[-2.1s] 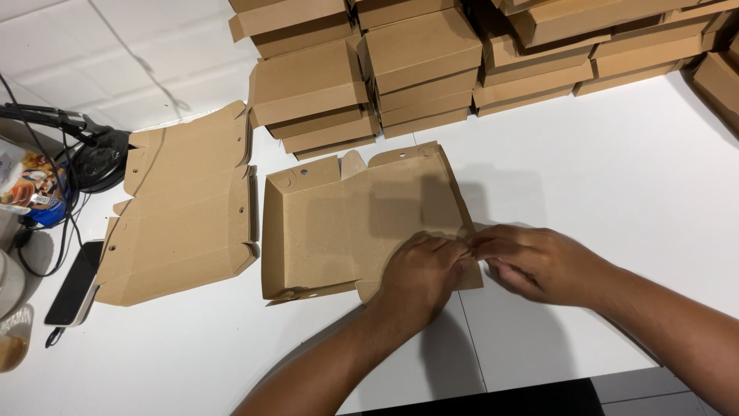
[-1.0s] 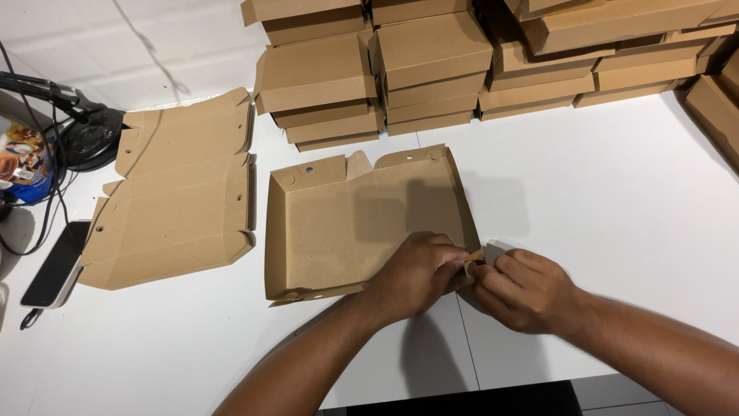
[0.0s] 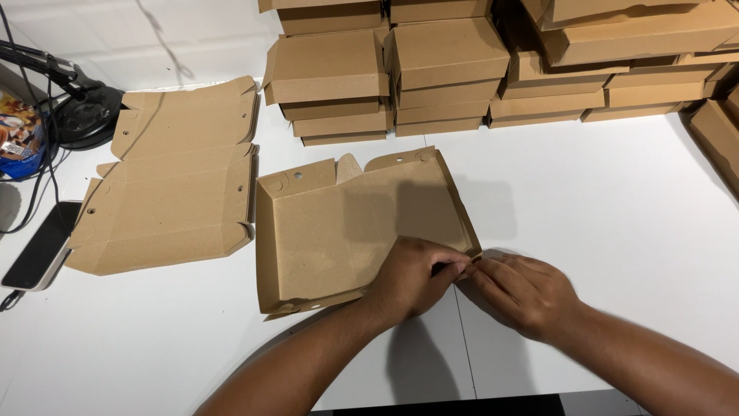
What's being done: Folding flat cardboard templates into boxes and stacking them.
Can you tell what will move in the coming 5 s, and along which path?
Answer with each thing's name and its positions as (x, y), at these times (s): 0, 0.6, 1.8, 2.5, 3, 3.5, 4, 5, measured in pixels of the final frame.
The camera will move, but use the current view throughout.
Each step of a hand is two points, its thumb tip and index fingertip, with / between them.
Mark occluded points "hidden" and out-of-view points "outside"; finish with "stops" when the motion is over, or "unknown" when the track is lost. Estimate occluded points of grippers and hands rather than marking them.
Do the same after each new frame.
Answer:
brown cardboard box: (361, 231) (359, 241) (479, 277) (485, 298) (467, 223) (443, 153) (443, 177) (457, 207)
left hand: (462, 264)/(473, 269) (463, 280)/(469, 288) (410, 319)/(413, 282) (399, 384)/(421, 327) (389, 258)/(373, 247) (381, 183)/(364, 180) (382, 186)/(365, 192) (394, 202)/(391, 191)
right hand: (473, 276)/(472, 270) (476, 287)/(487, 269) (560, 276)/(535, 259) (563, 346)/(543, 285) (537, 260)/(561, 273) (515, 177)/(515, 185) (509, 182)/(506, 193) (529, 185)/(521, 175)

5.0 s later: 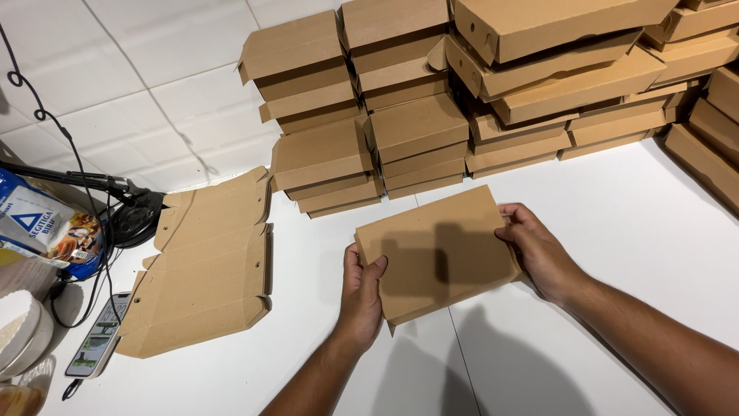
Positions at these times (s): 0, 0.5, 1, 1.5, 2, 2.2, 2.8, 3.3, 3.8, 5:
brown cardboard box: (439, 255) (440, 266) (443, 274) (410, 285) (387, 301) (389, 303) (416, 311) (406, 321) (423, 277) (449, 246)
left hand: (380, 259)/(378, 249) (386, 276)/(381, 247) (361, 256)/(374, 232) (371, 281)/(356, 234) (346, 274)/(342, 233) (348, 273)/(357, 241) (367, 286)/(383, 244) (351, 281)/(397, 269) (404, 292)/(455, 281) (422, 284)/(378, 257)
right hand: (500, 227)/(493, 218) (497, 221)/(488, 192) (498, 240)/(492, 223) (474, 280)/(460, 272) (414, 310)/(417, 257) (411, 317)/(416, 256) (443, 298)/(451, 237) (439, 304)/(425, 260) (461, 278)/(450, 243) (495, 251)/(527, 211)

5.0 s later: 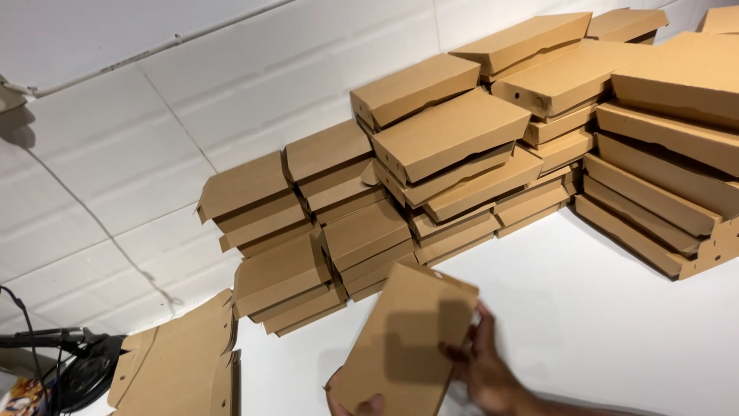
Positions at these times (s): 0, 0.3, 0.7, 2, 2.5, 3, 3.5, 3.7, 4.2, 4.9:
brown cardboard box: (406, 344) (397, 359) (393, 361) (429, 22) (391, 62) (344, 90) (344, 90) (344, 90) hidden hidden
brown cardboard box template: (179, 370) (179, 370) (179, 370) (179, 370) (179, 370) (179, 370) (179, 370) (179, 370) (158, 415) (125, 402)
left hand: (386, 392)/(342, 369) (339, 405)/(310, 358) (317, 390)/(328, 353) unknown
right hand: (448, 343)/(471, 295) (458, 311)/(448, 319) (458, 326)/(432, 320) (488, 11)/outside (433, 61)/(434, 47) (392, 139)/(378, 99) (451, 339)/(430, 310) stops

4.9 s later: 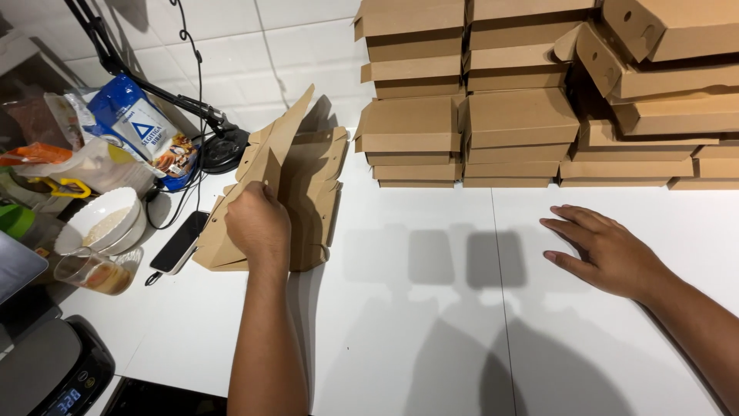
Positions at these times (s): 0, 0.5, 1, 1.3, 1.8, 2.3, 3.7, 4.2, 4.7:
brown cardboard box template: (260, 179) (390, 198) (579, 305) (600, 294) (604, 285) (617, 292) (631, 293) (634, 280) (645, 280)
left hand: (259, 196)/(268, 204) (277, 304)/(286, 296) (514, 376)/(510, 373) outside/(479, 346) (505, 372)/(495, 350) (543, 330)/(520, 338) (554, 335)/(525, 359) (539, 349)/(557, 351) (548, 357)/(540, 356)
right hand: (554, 256)/(546, 223) (578, 311)/(642, 185) outside (701, 394)/(691, 359) (574, 374)/(550, 353) (541, 371)/(536, 359) (540, 348)/(545, 342) (553, 359)/(555, 347) (565, 351)/(575, 351)

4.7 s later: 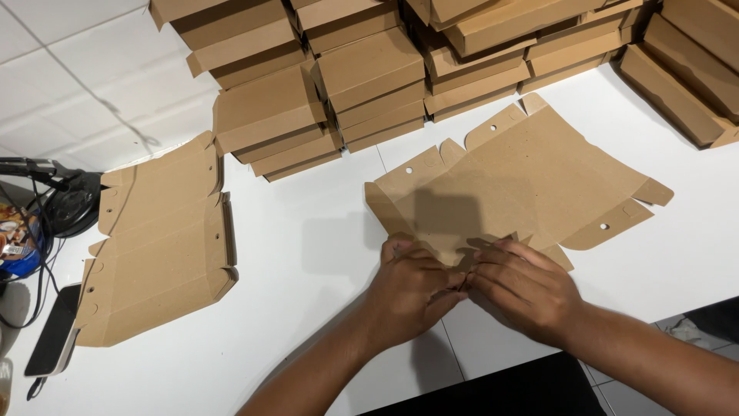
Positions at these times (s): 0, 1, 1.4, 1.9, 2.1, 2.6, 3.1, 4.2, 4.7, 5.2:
brown cardboard box template: (510, 194) (458, 209) (444, 208) (438, 209) (435, 210) (432, 216) (431, 215) (604, 236) (522, 193) (512, 194)
left hand: (460, 294)/(454, 295) (523, 304)/(514, 261) (529, 257)/(515, 274) (526, 261)/(515, 276) (522, 263)/(532, 271) (525, 267)/(542, 265) (537, 271)/(541, 271) (404, 247)/(463, 232) (476, 281)/(458, 282) (481, 291)/(484, 287)
right hand: (468, 285)/(475, 281) (578, 270)/(576, 259) (549, 301)/(554, 275) (545, 279)/(550, 287) (541, 274)/(544, 276) (543, 271)/(544, 267) (544, 274)/(550, 280) (726, 319)/outside (487, 297)/(500, 292) (484, 301)/(491, 297)

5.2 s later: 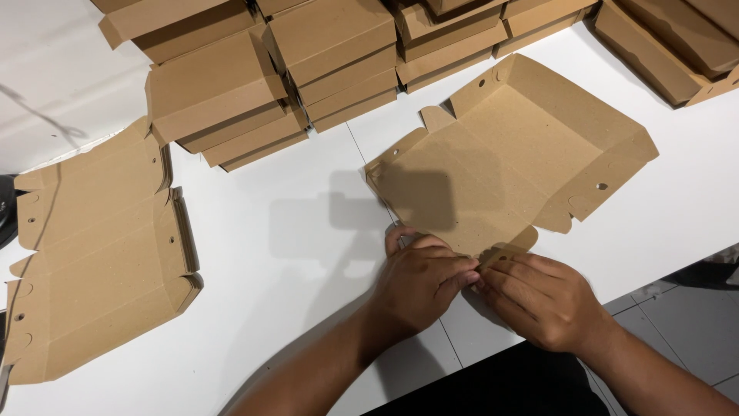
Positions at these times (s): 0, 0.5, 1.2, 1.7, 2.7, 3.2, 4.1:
brown cardboard box template: (502, 168) (510, 167) (519, 167) (518, 168) (473, 183) (460, 184) (449, 182)
left hand: (474, 273)/(476, 269) (473, 269)/(477, 282) (473, 273)/(484, 270) (469, 275)/(482, 275) (399, 289)/(410, 258) (535, 277)/(543, 230) (563, 248)/(545, 214)
right hand: (481, 287)/(487, 282) (482, 277)/(484, 278) (493, 279)/(483, 274) (492, 291)/(488, 281) (620, 245)/(599, 225) (607, 238)/(592, 232) (557, 236)/(566, 224)

